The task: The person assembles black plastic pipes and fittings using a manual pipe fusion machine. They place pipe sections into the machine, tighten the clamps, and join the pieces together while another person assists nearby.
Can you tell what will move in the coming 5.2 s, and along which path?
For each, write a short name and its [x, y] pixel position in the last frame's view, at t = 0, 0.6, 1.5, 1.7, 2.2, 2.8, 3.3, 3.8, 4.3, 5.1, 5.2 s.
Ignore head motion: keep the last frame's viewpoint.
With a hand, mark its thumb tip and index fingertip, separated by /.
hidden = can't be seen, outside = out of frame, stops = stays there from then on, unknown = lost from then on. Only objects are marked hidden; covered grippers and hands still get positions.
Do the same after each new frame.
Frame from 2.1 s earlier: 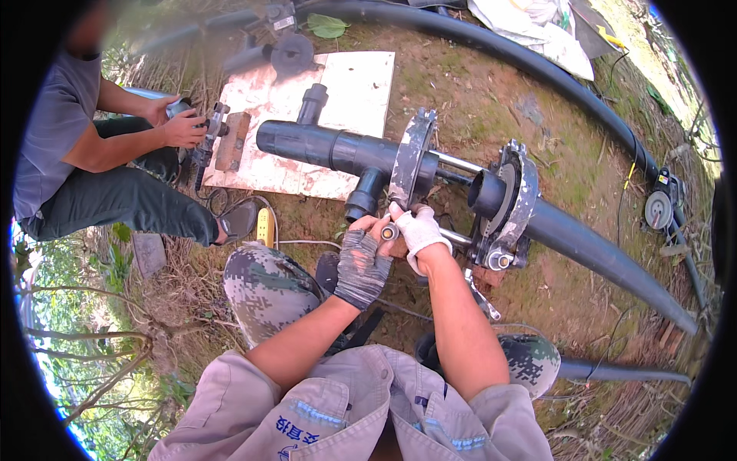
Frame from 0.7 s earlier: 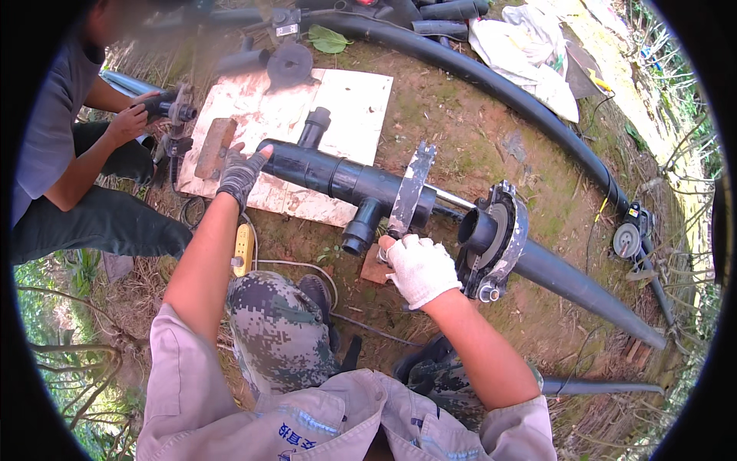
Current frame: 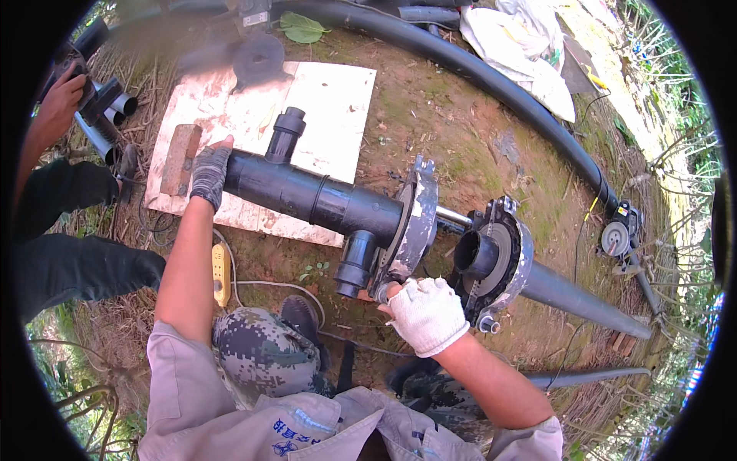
black pipe fitting with two side branches: [322, 202] [310, 204] [306, 197] [305, 195] [303, 191] [293, 184] [294, 176] [298, 179] [299, 184] [308, 195] [308, 196]
spoked metal crank handle: [447, 326] [447, 326] [447, 326] [447, 326] [447, 326] [447, 326] [447, 326] [429, 316] [421, 318] [430, 323] [428, 322]
right hand: [385, 309]/[399, 297] [373, 309]/[392, 296] [372, 305]/[386, 296] [371, 302]/[387, 296] [369, 303]/[387, 295] [365, 295]/[380, 290] [444, 351]/[459, 342] [432, 339]/[443, 334] [368, 311]/[360, 324] [399, 333]/[384, 346] [393, 330]/[379, 343]

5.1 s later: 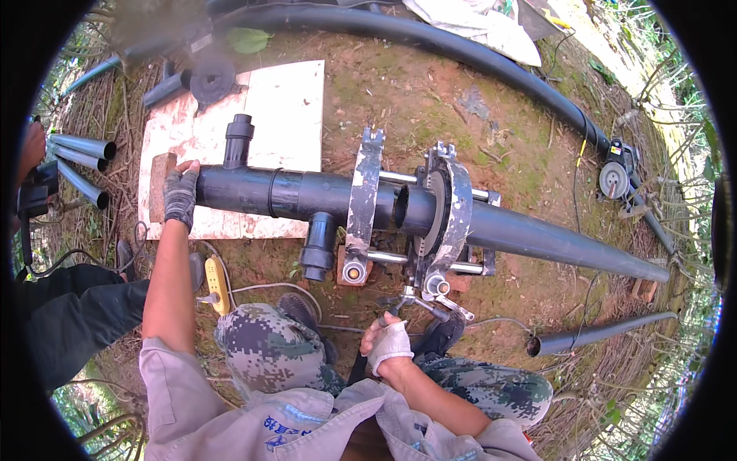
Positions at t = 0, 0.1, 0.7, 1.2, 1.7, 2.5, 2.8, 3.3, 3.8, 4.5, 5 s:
long black plastic pipe: [530, 236] [530, 236] [530, 236] [530, 236] [547, 251] [549, 240] [541, 241] [545, 238] [542, 238] [542, 242] [541, 246]
left hand: [196, 162]/[194, 164] [196, 163]/[195, 166] [194, 162]/[192, 164] [180, 167]/[175, 170] [435, 297]/[408, 262] [424, 204]/[427, 203] [421, 208]/[421, 206] [416, 207]/[427, 207] [424, 212]/[421, 210] stops
right hand: [387, 312]/[374, 327] [382, 310]/[369, 325] [388, 311]/[377, 329] [373, 343]/[369, 348] [483, 250]/[498, 206] [482, 252]/[481, 200] [478, 247]/[484, 199] [483, 253]/[479, 201] stops

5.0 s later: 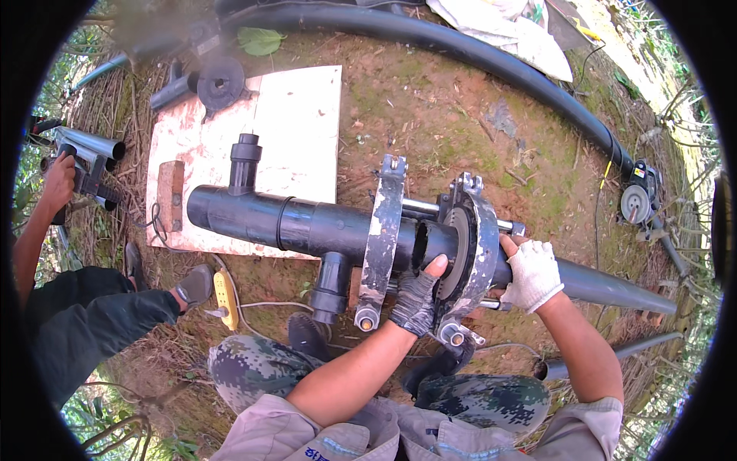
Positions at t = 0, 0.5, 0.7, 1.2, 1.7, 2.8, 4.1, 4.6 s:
long black plastic pipe: [560, 277] [563, 278] [563, 281] [557, 271] [544, 261] [544, 261] [559, 259] [544, 261]
spoked metal crank handle: [432, 344] [432, 344] [432, 344] [432, 344] [421, 327] stops
left hand: [445, 258]/[446, 245] [447, 258]/[445, 244] [448, 261]/[440, 241] [437, 269]/[427, 253] [403, 347]/[393, 330] [398, 323]/[402, 294] [415, 229]/[411, 210] [420, 274]/[444, 226]
right hand: [499, 292]/[504, 237] [500, 292]/[504, 238] [500, 293]/[504, 239] [496, 289]/[503, 235] [443, 367]/[454, 357] [573, 302]/[568, 303] [595, 259]/[591, 263] [606, 280]/[590, 276]

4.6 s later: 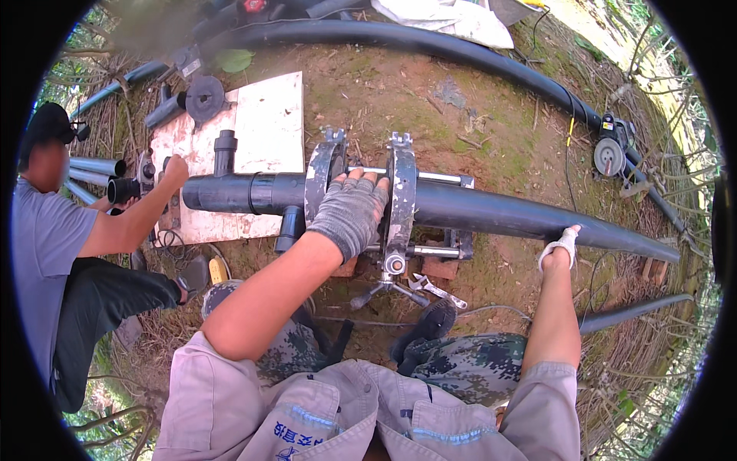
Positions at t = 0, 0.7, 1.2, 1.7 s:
long black plastic pipe: [509, 214] [490, 214] stops
left hand: [372, 226]/[384, 179] [312, 231]/[305, 211] [325, 235]/[309, 159] [326, 237]/[308, 160]
right hand: [580, 224]/[566, 226] [473, 299]/[480, 291] [463, 307]/[466, 300] [466, 309]/[471, 299]

